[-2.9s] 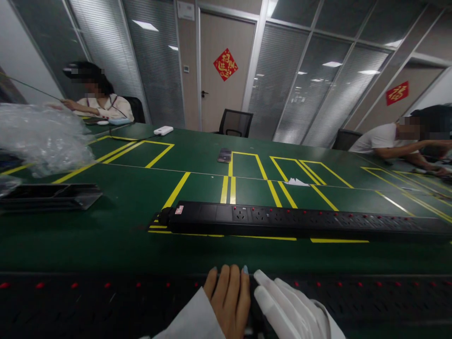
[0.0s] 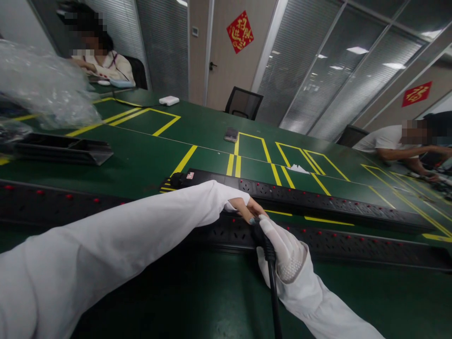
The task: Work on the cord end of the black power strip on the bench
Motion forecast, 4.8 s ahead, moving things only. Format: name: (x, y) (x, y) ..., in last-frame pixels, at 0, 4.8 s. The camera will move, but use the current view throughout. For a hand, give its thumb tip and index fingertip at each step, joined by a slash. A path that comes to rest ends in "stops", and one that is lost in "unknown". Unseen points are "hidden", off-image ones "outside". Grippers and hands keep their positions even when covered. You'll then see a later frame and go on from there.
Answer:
left hand: (255, 227)/(271, 228) (269, 247)/(284, 230)

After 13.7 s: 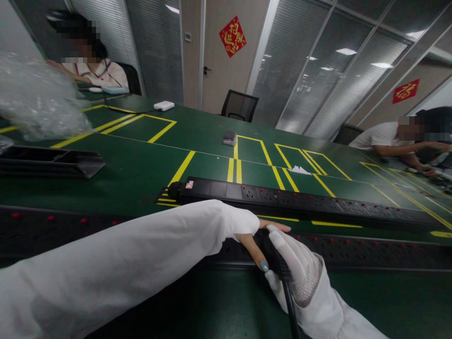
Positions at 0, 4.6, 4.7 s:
left hand: (264, 279)/(292, 233) (274, 255)/(278, 241) (273, 250)/(276, 242)
right hand: (270, 263)/(272, 233) (262, 241)/(263, 224) (263, 248)/(264, 228)

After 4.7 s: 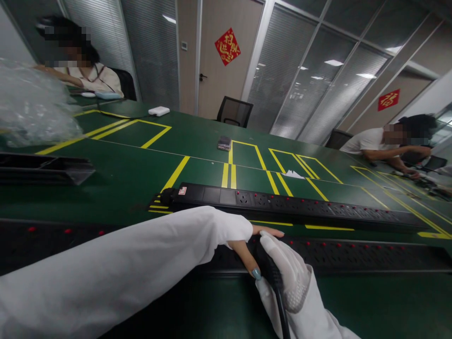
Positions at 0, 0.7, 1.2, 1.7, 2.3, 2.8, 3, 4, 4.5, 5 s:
left hand: (265, 258)/(268, 249) (250, 281)/(280, 235) (251, 284)/(279, 234) (252, 282)/(279, 233) (252, 283)/(278, 233) (251, 282)/(279, 234) (250, 282)/(279, 233) (250, 283)/(280, 234) (256, 283)/(279, 233) unknown
right hand: (256, 256)/(257, 235) (257, 276)/(259, 248) (255, 271)/(257, 246) (261, 269)/(263, 241) stops

